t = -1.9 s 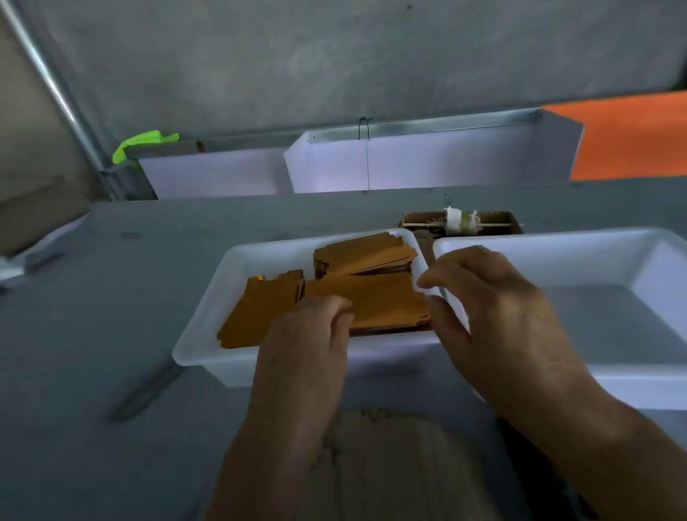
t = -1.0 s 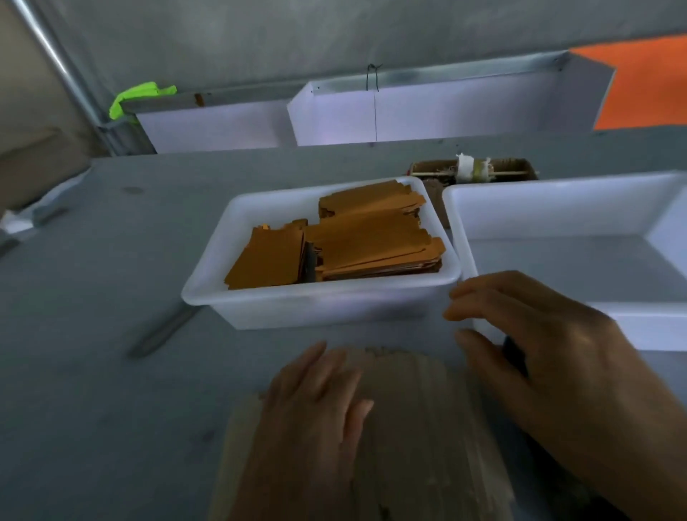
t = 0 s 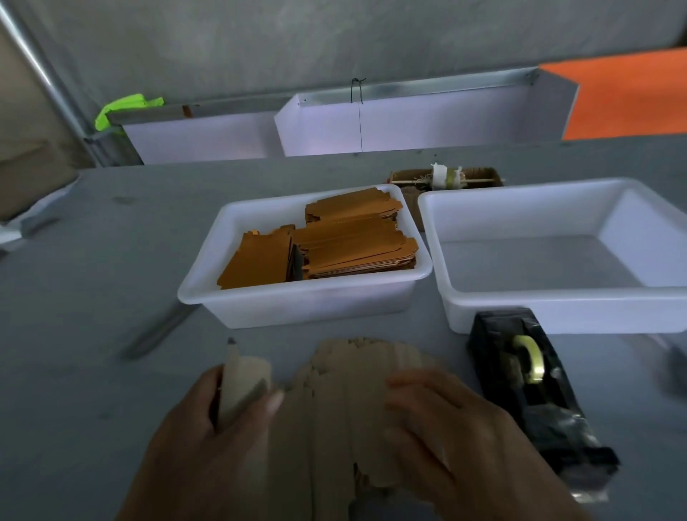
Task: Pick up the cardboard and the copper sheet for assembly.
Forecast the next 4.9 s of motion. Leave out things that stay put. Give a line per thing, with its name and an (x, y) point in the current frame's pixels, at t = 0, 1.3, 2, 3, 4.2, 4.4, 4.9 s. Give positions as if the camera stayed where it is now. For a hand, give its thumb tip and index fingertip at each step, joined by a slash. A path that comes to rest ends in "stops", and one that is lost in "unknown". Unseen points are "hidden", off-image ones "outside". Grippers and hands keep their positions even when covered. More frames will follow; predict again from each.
copper-faced cardboard box blank: (245, 430) outside outside (491, 500) outside outside (541, 520)
left hand: (283, 381)/(262, 365) (510, 518)/(489, 492) (461, 471)/(475, 471) (497, 477)/(489, 449) (533, 508)/(560, 496) (526, 505)/(515, 469) (531, 512)/(534, 461)
right hand: (384, 441)/(377, 420) outside outside/(518, 506) (496, 513)/(510, 482) outside/(492, 458) (535, 520)/(504, 466) (503, 478)/(503, 456)

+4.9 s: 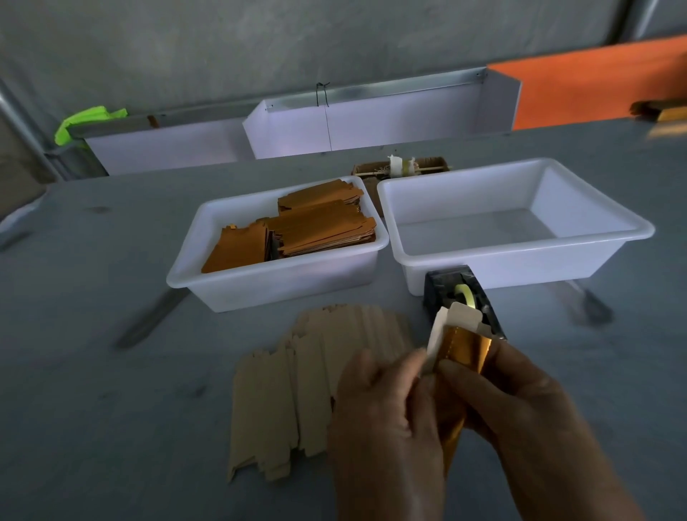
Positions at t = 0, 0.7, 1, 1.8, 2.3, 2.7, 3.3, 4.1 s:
copper-faced cardboard box blank: (453, 381) (454, 401) (452, 426) (455, 407) (467, 393) (463, 395) (472, 407) (485, 377)
right hand: (436, 371)/(431, 350) (429, 384)/(422, 382) (439, 392)/(430, 382) (488, 349)/(483, 358) (483, 346)/(482, 352) (509, 354)/(505, 361) (503, 383)/(506, 391) (486, 395)/(489, 402)

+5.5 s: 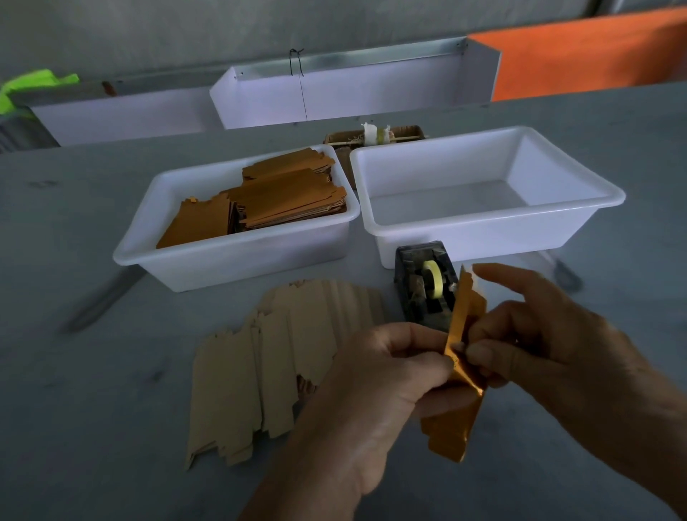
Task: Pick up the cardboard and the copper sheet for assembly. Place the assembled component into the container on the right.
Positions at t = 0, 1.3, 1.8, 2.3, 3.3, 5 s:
copper-faced cardboard box blank: (462, 363) (451, 247) (459, 193) stops
copper-faced cardboard box blank: (224, 395) (224, 395) (225, 387) (256, 353) (354, 324) (374, 321)
left hand: (459, 356)/(474, 355) (355, 292)/(368, 303) (257, 384)/(201, 356) (291, 353)/(274, 325) (342, 328)/(347, 308) (380, 317)/(396, 353)
right hand: (480, 364)/(462, 273) (454, 234)/(454, 220) (475, 173)/(499, 167) (378, 365)/(372, 330) (378, 358)/(370, 358) (362, 305)/(408, 238)

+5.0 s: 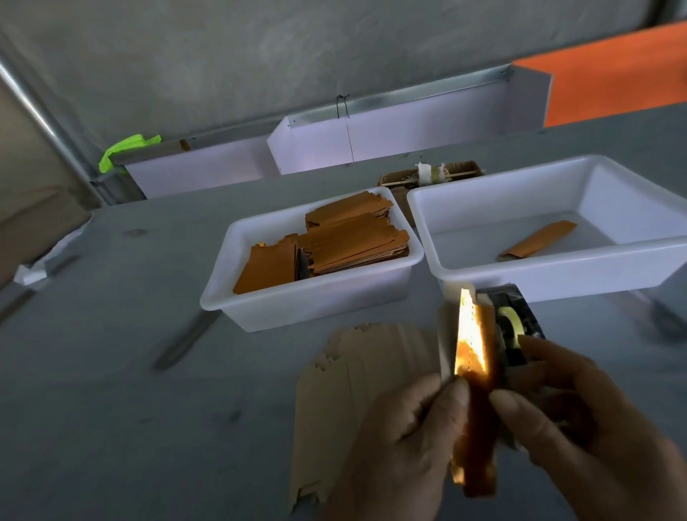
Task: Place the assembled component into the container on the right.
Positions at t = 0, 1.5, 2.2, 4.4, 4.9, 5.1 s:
copper-faced cardboard box blank: (472, 389) (444, 395) (431, 387) (507, 452) (524, 435) (530, 432)
left hand: (474, 382)/(490, 418) (472, 404)/(446, 375) (484, 395)/(475, 395) (518, 479)/(516, 498) (493, 411)/(505, 436) (500, 409)/(516, 433)
right hand: (463, 375)/(498, 299) (456, 444)/(482, 413) (424, 459)/(432, 372) (540, 394)/(526, 415) (554, 392)/(546, 385) (541, 393)/(539, 399)

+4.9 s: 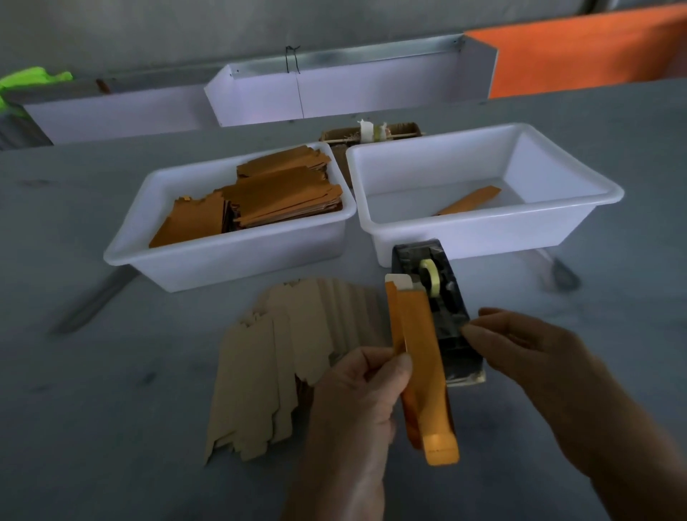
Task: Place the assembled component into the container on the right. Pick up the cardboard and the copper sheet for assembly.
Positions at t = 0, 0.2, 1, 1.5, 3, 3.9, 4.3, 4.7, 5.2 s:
copper-faced cardboard box blank: (423, 367) (428, 365) (433, 361) (453, 354) (437, 367) (449, 328) (436, 330) (424, 309) (410, 201)
copper-faced cardboard box blank: (243, 387) (243, 387) (243, 387) (243, 387) (243, 387) (243, 387) (243, 387) (243, 387) (256, 368)
left hand: (403, 352)/(411, 373) (410, 349)/(421, 369) (423, 354)/(438, 375) (442, 334)/(444, 346) (439, 353)/(454, 352) (437, 345)/(457, 357) (428, 347)/(445, 350) (357, 331)/(356, 322) (270, 368)/(229, 327)
right hand: (458, 331)/(451, 326) (448, 334)/(446, 340) (454, 357)/(455, 371) (448, 361)/(454, 374) (449, 375)/(449, 286) (426, 355)/(448, 295) (430, 396)/(416, 327) (438, 309)/(420, 294) (448, 164)/(451, 161)

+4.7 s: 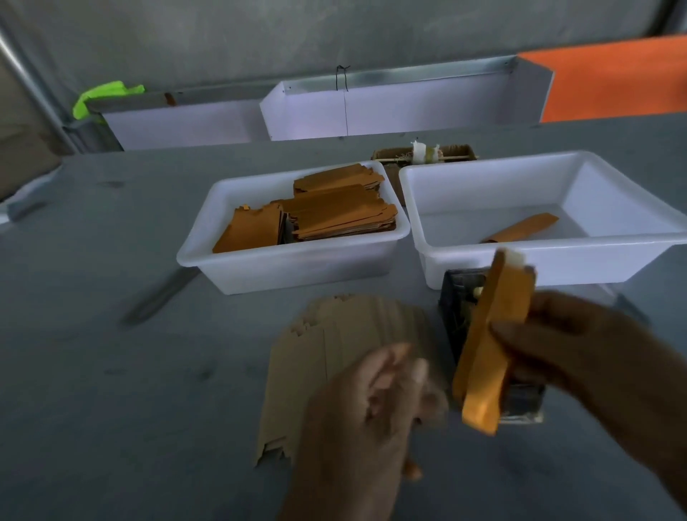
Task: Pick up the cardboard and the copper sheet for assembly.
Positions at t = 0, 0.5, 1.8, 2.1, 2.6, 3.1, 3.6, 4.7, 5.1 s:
copper-faced cardboard box blank: (494, 342) (478, 235) stops
copper-faced cardboard box blank: (292, 392) (308, 377) (408, 359) (410, 359) (407, 362) (404, 354) (432, 407) (485, 338) (497, 366)
left hand: (426, 357)/(422, 346) (321, 379)/(284, 334) (407, 387)/(387, 379) (415, 377)/(408, 347) (430, 357)/(413, 350) (427, 339)/(439, 367) (425, 379)/(433, 361) (468, 442)/(448, 364) (483, 360)/(473, 349)
right hand: (505, 342)/(484, 325) (512, 193)/(514, 190) (440, 388)/(413, 373) (442, 386)/(416, 368) (444, 392)/(419, 370) (405, 397)/(392, 340) (429, 401)/(414, 370) (467, 344)/(462, 351) (487, 329)/(481, 349)

